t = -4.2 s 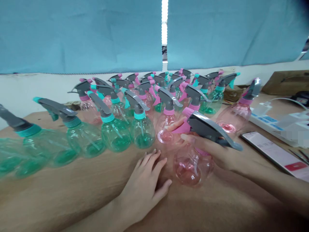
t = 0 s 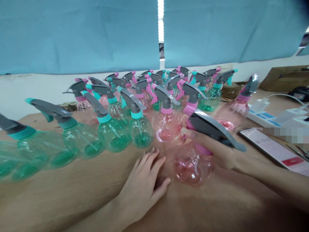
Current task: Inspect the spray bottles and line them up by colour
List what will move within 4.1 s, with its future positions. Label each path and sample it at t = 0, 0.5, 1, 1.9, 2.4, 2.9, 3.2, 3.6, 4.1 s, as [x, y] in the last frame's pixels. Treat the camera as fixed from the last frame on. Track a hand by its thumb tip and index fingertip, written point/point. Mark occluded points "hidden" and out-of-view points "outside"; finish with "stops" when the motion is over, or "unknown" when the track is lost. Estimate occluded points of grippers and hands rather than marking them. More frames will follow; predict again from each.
right hand: [186, 134]/[189, 137] [183, 134]/[198, 142] [184, 133]/[199, 141] [184, 137]/[196, 141] [186, 139]/[194, 142] [183, 138]/[196, 142] [184, 135]/[199, 141] [184, 136]/[194, 140] [185, 133]/[194, 139]

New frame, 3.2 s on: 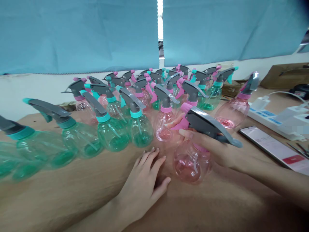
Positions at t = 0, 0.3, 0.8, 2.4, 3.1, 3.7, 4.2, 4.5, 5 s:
pink spray bottle with grey trigger head: [197, 150] [197, 150] [197, 150] [196, 149] [222, 131] [228, 132] [228, 122] [220, 116] [213, 112]
right hand: [184, 134]/[199, 140] [184, 135]/[194, 139] [185, 132]/[194, 138] [182, 132]/[202, 140] [213, 108]/[206, 109] [222, 121]/[218, 117] [223, 111]/[244, 117] [216, 104]/[233, 113] [208, 99]/[214, 99]

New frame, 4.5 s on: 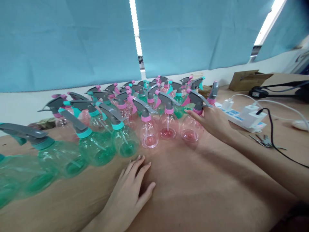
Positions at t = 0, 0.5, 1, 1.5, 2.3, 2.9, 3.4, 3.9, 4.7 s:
pink spray bottle with grey trigger head: [194, 121] [190, 117] [187, 114] stops
pink spray bottle with grey trigger head: [211, 103] [211, 103] [211, 103] [211, 103] [209, 108] [221, 104] [228, 126] [195, 149] [84, 226]
left hand: [151, 183]/[151, 165] [150, 182]/[150, 165] [150, 181]/[150, 164] [149, 181]/[150, 164] [165, 176]/[170, 165] [181, 167]/[188, 157] [199, 163]/[196, 142] [192, 170]/[177, 139] unknown
right hand: [189, 111]/[203, 117] [184, 107]/[190, 106] [181, 105]/[188, 108] [198, 115]/[203, 110] [201, 107]/[205, 102] [211, 107]/[216, 101] [217, 132]/[218, 122] [192, 165]/[184, 141] [101, 177]/[106, 157]

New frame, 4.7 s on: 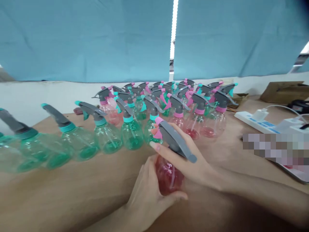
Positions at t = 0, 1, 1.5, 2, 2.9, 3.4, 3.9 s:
pink spray bottle with grey trigger head: [170, 164] [186, 148] [185, 142] [184, 144] [185, 147] stops
right hand: [156, 146]/[157, 133] [181, 137]/[176, 141] [177, 136]/[179, 140] [176, 139]/[174, 139] [180, 141]/[172, 144] unknown

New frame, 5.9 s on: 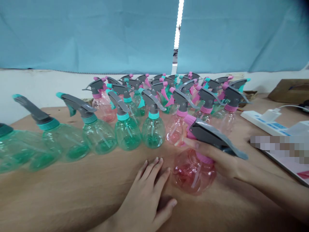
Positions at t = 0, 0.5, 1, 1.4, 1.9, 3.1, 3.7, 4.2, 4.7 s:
right hand: [189, 145]/[184, 148] [183, 141]/[187, 143] [183, 141]/[185, 142] [182, 142]/[186, 147] [179, 143]/[183, 148] [182, 141]/[181, 145] [182, 142]/[187, 146] unknown

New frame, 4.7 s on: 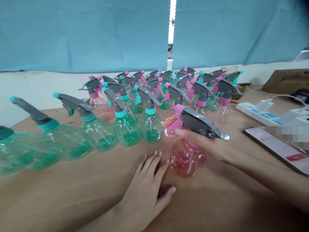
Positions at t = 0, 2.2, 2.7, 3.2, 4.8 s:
pink spray bottle with grey trigger head: [191, 147] [237, 104] [239, 106] [239, 106] hidden
left hand: [171, 187]/[169, 163] [224, 164]/[222, 148] [224, 166]/[223, 151] [175, 179]/[178, 162] unknown
right hand: [173, 131]/[177, 135] [236, 98]/[234, 97] unknown

